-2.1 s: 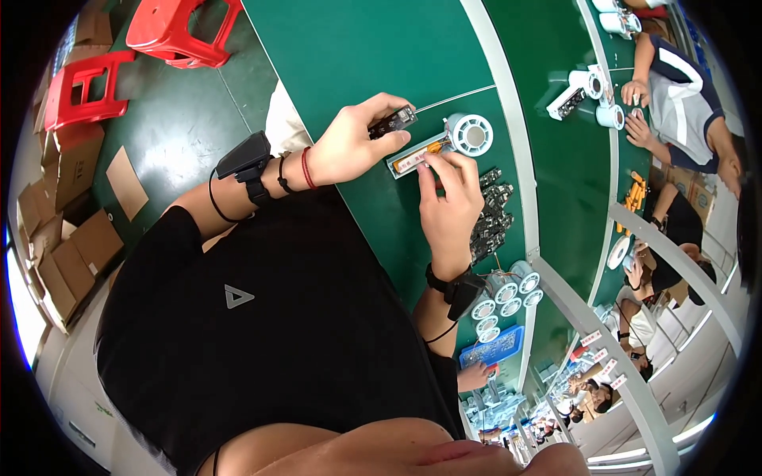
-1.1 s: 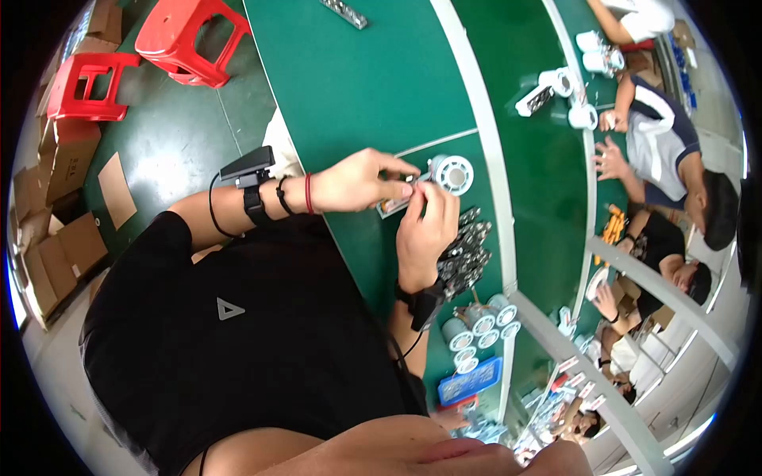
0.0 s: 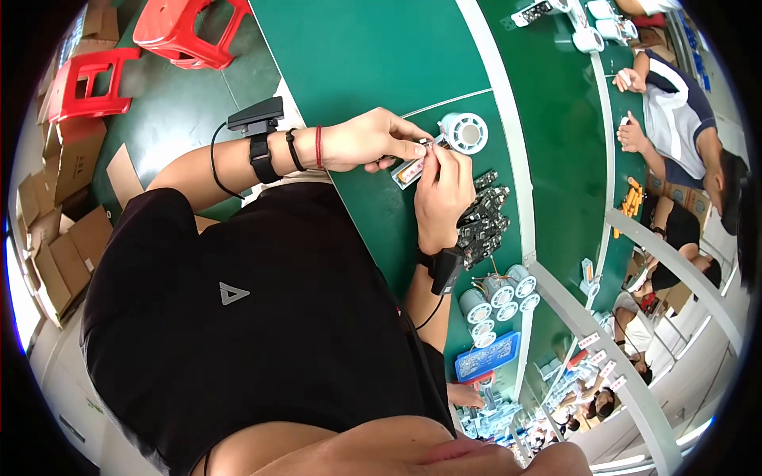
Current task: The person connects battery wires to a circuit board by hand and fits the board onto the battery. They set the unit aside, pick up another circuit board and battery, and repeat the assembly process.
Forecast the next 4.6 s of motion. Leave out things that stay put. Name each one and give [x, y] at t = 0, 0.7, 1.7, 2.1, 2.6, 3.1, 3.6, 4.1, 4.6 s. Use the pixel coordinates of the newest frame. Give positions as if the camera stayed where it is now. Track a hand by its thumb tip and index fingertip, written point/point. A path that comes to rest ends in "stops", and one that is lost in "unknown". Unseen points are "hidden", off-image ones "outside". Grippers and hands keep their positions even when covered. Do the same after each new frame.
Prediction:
left hand: [423, 153]/[431, 148] [422, 151]/[428, 146] [414, 159]/[433, 139] [412, 161]/[434, 143] [413, 167]/[437, 150] [415, 167]/[440, 150] [409, 167]/[437, 150] [397, 152]/[419, 131] [405, 162]/[431, 146]
right hand: [430, 151]/[435, 145] [431, 151]/[436, 144] [436, 166]/[447, 160] [435, 163]/[442, 155] [436, 162]/[445, 154] [434, 165]/[446, 158] [430, 169]/[445, 156] [435, 147]/[439, 142] [433, 159]/[437, 154]

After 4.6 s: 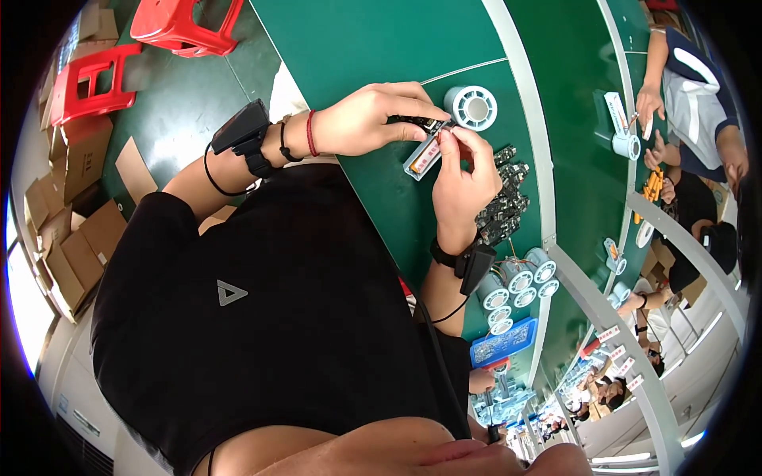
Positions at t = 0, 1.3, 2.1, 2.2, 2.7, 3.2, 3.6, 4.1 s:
light blue handheld fan body with battery: [449, 130] [447, 132] [449, 131] [453, 135] [450, 131] [454, 128] [459, 157] [460, 151]
narrow black circuit board: [418, 123] [427, 122] [432, 130] [437, 133] [431, 150] [449, 156] [452, 186] [454, 179]
left hand: [417, 137]/[445, 119] [431, 138]/[454, 119] [446, 144]/[444, 125] [447, 144]/[446, 125] [441, 134]/[441, 128] [453, 143]/[443, 134] [454, 170]/[432, 176] [444, 162]/[431, 157]
right hand: [447, 134]/[452, 128] [455, 143]/[462, 136] [459, 141]/[462, 128] [461, 141]/[463, 128] [454, 146]/[462, 136] [473, 138]/[477, 133] [478, 163]/[476, 159] [447, 178]/[468, 175]

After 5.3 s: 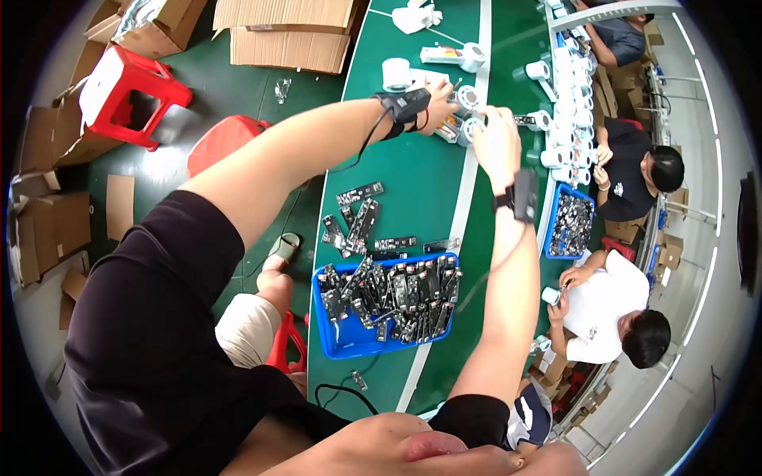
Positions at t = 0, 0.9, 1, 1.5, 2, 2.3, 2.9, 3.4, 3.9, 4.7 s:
light blue handheld fan body with battery: [463, 132] [478, 291] [438, 341] [380, 418] [345, 428] [340, 432] [352, 438] stops
bunch of light blue fan bodies: [431, 92] [438, 103] [436, 110] [378, 417] [377, 389] [377, 425] [368, 428] stops
narrow black circuit board: hidden hidden hidden hidden hidden hidden [365, 451] [325, 423] [340, 425] [340, 427]
left hand: [427, 127]/[450, 109] [411, 126]/[431, 102] [402, 135]/[422, 109] [360, 440]/[364, 412] [351, 393]/[375, 389] [375, 422]/[391, 435] [341, 436]/[353, 435] [325, 430]/[334, 424] [340, 428]/[349, 424] [342, 432]/[345, 427]
right hand: [478, 126]/[481, 111] [485, 294]/[491, 277] [444, 342]/[446, 325] [381, 417]/[387, 408] [339, 429]/[349, 427] [340, 431]/[349, 431] [371, 454]/[373, 458] [336, 437]/[342, 437] [340, 432]/[344, 432] [345, 432]/[348, 432]

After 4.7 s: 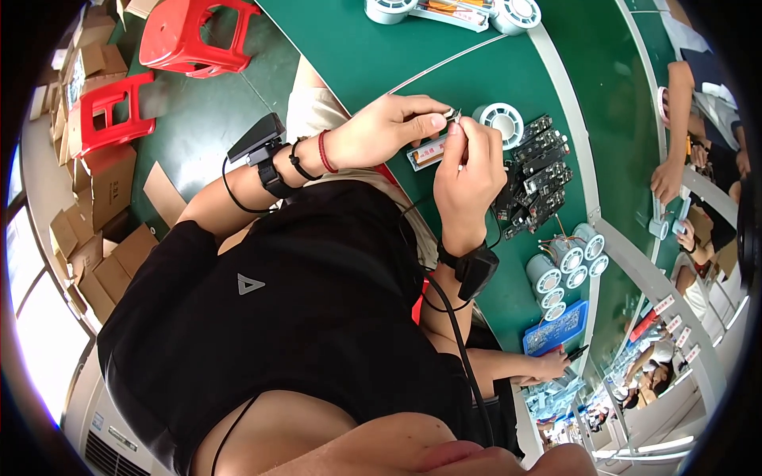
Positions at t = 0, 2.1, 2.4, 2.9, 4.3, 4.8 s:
narrow black circuit board: [436, 119] [441, 119] [443, 119] [446, 133] [462, 133] [444, 146]
left hand: [441, 121]/[452, 120] [447, 129]/[456, 119] [451, 129]/[459, 117] [448, 132]/[452, 135] [460, 142]/[482, 126] [439, 155]/[460, 137]
right hand: [454, 124]/[459, 119] [469, 132]/[471, 122] [470, 129]/[473, 121] [459, 138]/[464, 127] [488, 143]/[498, 127] [486, 148]/[494, 130]

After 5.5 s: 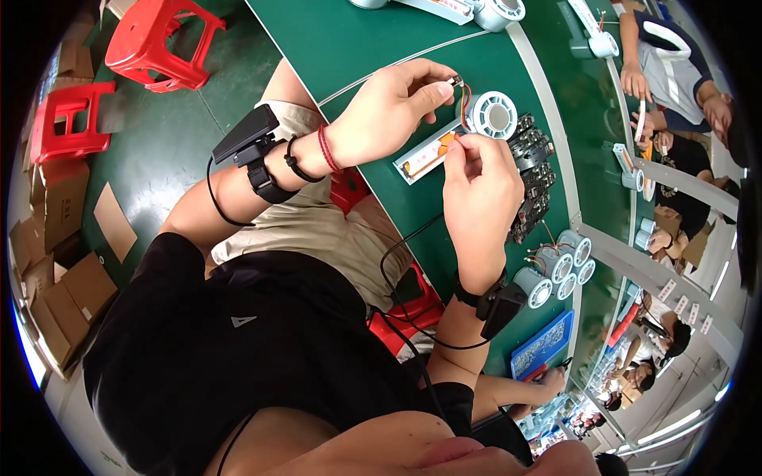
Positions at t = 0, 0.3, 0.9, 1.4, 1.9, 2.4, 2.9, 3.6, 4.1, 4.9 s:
narrow black circuit board: [438, 84] [443, 89] [435, 125] [429, 131] [427, 128] [433, 131] [437, 129] [439, 134] [441, 127] [441, 143]
left hand: [447, 92]/[454, 85] [450, 96]/[453, 79] [432, 133]/[453, 114] [436, 143]/[458, 130] [436, 144]/[456, 131] [434, 140]/[449, 132] [435, 135]/[453, 131] [443, 137]/[454, 136] [442, 137]/[460, 126] [443, 157]/[449, 140]
right hand: [452, 145]/[465, 142] [454, 148]/[466, 146] [467, 139]/[474, 131] [462, 142]/[469, 135] [461, 143]/[467, 134] [458, 144]/[461, 130] [456, 146]/[464, 137] [460, 146]/[468, 133] [471, 142]/[477, 125] [468, 149]/[473, 135]

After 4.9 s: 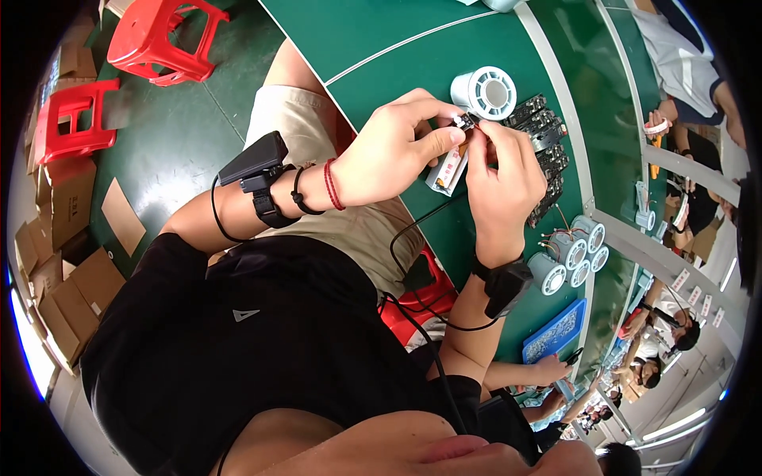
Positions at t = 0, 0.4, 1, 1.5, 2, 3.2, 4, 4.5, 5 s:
light blue handheld fan body with battery: [472, 125] [468, 125] [472, 127] [450, 108] [471, 122] [576, 24] hidden hidden hidden
narrow black circuit board: [452, 123] [453, 127] [455, 124] [422, 132] [457, 148] [567, 37] hidden hidden hidden
narrow black circuit board: hidden hidden hidden hidden hidden [549, 157] [494, 153] [531, 66] [493, 83]
left hand: [455, 136]/[461, 119] [459, 142]/[459, 117] [464, 139]/[457, 123] [443, 110]/[443, 113] [464, 129]/[450, 128] [535, 41]/[546, 18] [451, 123]/[489, 131] [526, 83]/[544, 69] [499, 90]/[512, 94]
right hand: [480, 128]/[485, 114] [479, 145]/[481, 129] [475, 140]/[482, 129] [464, 138]/[473, 126] [478, 130]/[480, 122] [569, 151]/[581, 146] [531, 149]/[547, 131] [504, 130]/[511, 116] [516, 102]/[529, 94]

